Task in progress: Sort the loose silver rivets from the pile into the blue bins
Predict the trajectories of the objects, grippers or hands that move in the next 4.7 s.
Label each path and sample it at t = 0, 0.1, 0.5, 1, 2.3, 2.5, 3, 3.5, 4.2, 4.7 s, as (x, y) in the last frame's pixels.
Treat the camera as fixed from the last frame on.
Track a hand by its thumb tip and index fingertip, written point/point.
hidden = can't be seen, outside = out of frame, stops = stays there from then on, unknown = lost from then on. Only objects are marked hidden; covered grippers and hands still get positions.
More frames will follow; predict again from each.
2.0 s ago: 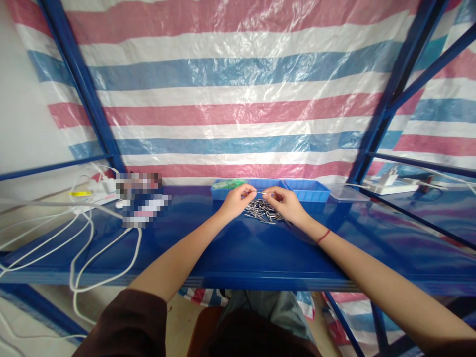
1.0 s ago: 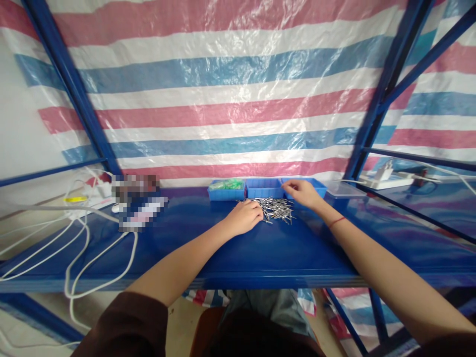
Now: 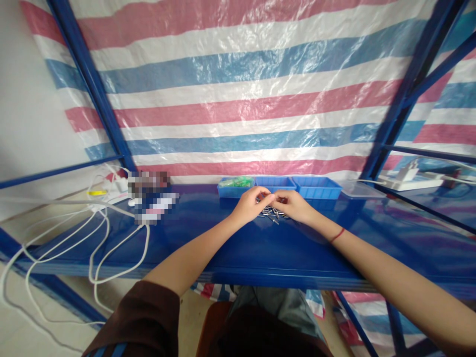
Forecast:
silver rivet: hidden hidden (269, 191) (289, 176) hidden hidden hidden hidden hidden hidden
silver rivet: hidden hidden hidden hidden hidden (269, 202) (270, 198) (270, 196) (305, 181) hidden
left hand: (272, 197)/(270, 196) (273, 198)/(270, 198) (266, 190)/(265, 191) (271, 207)/(272, 201) (268, 205)/(267, 207) (266, 200)/(267, 203) (271, 203)/(270, 206) (272, 201)/(270, 202) (271, 213)/(273, 210) (274, 215)/(273, 218)
right hand: (268, 202)/(271, 207) (269, 202)/(271, 206) (270, 195)/(270, 198) (291, 177)/(291, 180) (275, 207)/(269, 205) (272, 205)/(270, 208) (271, 196)/(271, 199) (271, 196)/(270, 197) (305, 181)/(311, 186) (287, 185)/(289, 192)

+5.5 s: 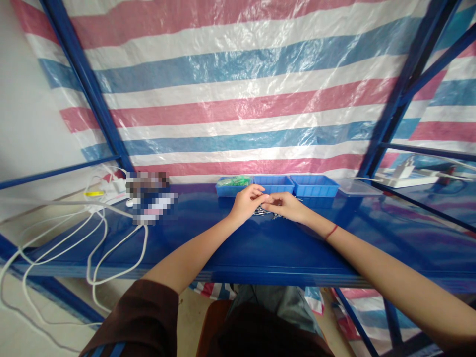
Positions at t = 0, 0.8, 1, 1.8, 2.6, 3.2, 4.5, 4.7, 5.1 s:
silver rivet: hidden (266, 193) (266, 191) (312, 173) hidden hidden hidden hidden hidden
left hand: (268, 197)/(264, 192) (265, 193)/(265, 192) (262, 192)/(263, 191) (264, 206)/(264, 210) (264, 193)/(265, 196) (268, 194)/(270, 196) (272, 216)/(272, 217) (271, 214)/(270, 217) (265, 201)/(266, 204)
right hand: (262, 207)/(266, 211) (266, 197)/(267, 197) (268, 194)/(268, 192) (314, 173)/(316, 175) (270, 198)/(267, 196) (271, 191)/(271, 191) unknown

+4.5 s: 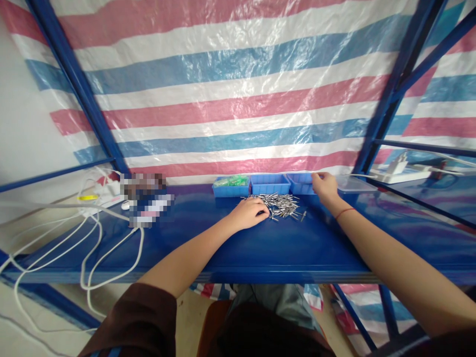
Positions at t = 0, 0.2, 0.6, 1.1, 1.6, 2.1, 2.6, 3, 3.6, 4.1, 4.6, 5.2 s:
silver rivet: hidden hidden hidden (263, 194) (263, 187) (266, 193) (304, 174) hidden hidden hidden hidden hidden
silver rivet: hidden hidden hidden hidden hidden hidden hidden hidden (264, 196) (265, 194) (265, 192) (274, 178)
left hand: (269, 215)/(269, 216) (268, 213)/(267, 216) (262, 200)/(263, 203) (264, 195)/(263, 196) (259, 190)/(259, 191) (263, 197)/(263, 200) (258, 212)/(260, 214) (260, 201)/(261, 204) (263, 193)/(262, 195) (264, 195)/(264, 198) (268, 197)/(266, 199) (264, 198)/(264, 192)

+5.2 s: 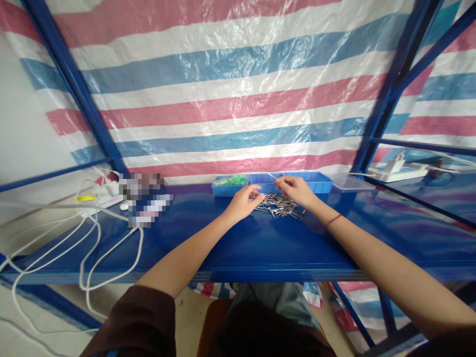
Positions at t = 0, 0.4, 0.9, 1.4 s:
silver rivet: (273, 178) (302, 174) hidden hidden
left hand: (263, 197)/(263, 192) (265, 211)/(267, 208) (262, 200)/(264, 202) (264, 197)/(265, 198)
right hand: (278, 181)/(276, 187) (302, 174)/(300, 185) (268, 204)/(267, 208) (264, 204)/(264, 206)

